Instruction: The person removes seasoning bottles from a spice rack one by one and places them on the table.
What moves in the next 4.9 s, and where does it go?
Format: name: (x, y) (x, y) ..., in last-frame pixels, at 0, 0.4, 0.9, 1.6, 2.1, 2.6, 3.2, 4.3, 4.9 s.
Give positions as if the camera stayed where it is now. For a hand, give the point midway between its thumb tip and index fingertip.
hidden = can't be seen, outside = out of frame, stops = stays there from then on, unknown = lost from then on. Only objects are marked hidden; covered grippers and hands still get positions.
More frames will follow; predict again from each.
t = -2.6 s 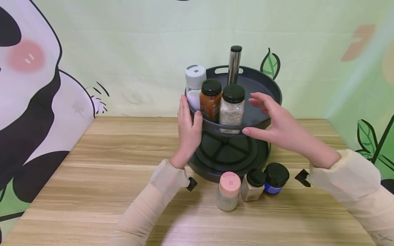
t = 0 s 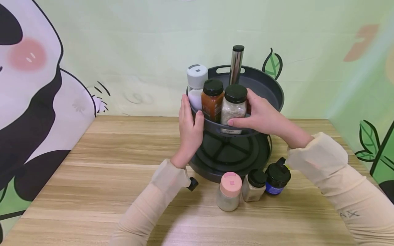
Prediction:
black-lidded jar of whitish seasoning: (235, 107) (235, 107) (236, 106) (239, 101) (246, 98) (250, 97) (261, 99) (284, 119) (287, 131)
right hand: (227, 110) (227, 110) (228, 110) (231, 105) (236, 101) (240, 99) (249, 102) (270, 123) (276, 134)

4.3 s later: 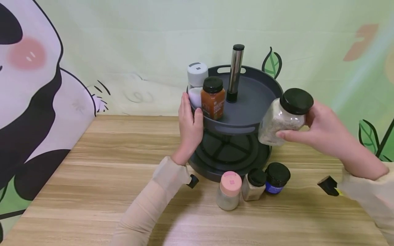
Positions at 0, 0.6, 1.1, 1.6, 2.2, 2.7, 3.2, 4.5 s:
black-lidded jar of whitish seasoning: (284, 118) (287, 130) (294, 138) (303, 144) (309, 149) (312, 153) (312, 158) (304, 167)
right hand: (270, 122) (276, 133) (281, 138) (288, 142) (295, 148) (298, 151) (299, 154) (292, 162)

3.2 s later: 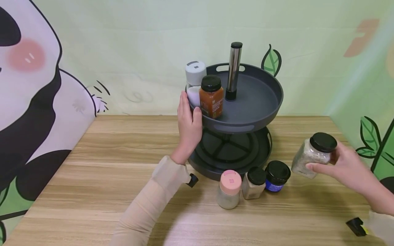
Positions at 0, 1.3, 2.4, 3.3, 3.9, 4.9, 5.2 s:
black-lidded jar of whitish seasoning: (313, 156) (305, 164) (299, 172) stops
right hand: (299, 152) (292, 161) (285, 166) (287, 169) (289, 166) (293, 158) (294, 153)

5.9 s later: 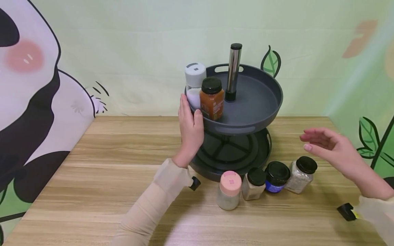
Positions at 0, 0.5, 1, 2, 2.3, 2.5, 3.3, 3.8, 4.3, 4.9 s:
right hand: (294, 138) (287, 135) (274, 131) (254, 117) (251, 115) (245, 114) (231, 108) (224, 106) (218, 103) (211, 100)

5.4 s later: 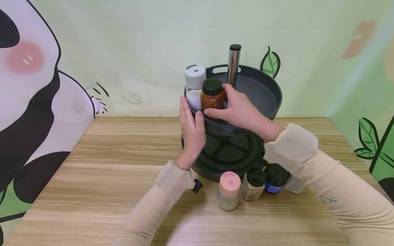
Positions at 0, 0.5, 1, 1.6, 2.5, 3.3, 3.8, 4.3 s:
black-lidded jar of red-orange spice: (212, 100) (213, 101) (213, 101) (216, 98) (224, 95) (240, 93) (250, 97) (263, 101)
right hand: (208, 103) (208, 104) (210, 104) (212, 102) (220, 96) (233, 94) (241, 99) (254, 103)

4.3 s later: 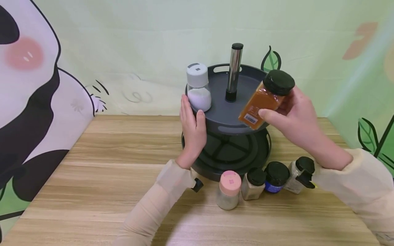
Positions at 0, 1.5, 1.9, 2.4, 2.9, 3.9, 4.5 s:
black-lidded jar of red-orange spice: (265, 100) (304, 110) (312, 114) (320, 119) (335, 126) (353, 141) (350, 154)
right hand: (256, 102) (290, 109) (297, 111) (304, 116) (320, 121) (340, 137) (335, 148)

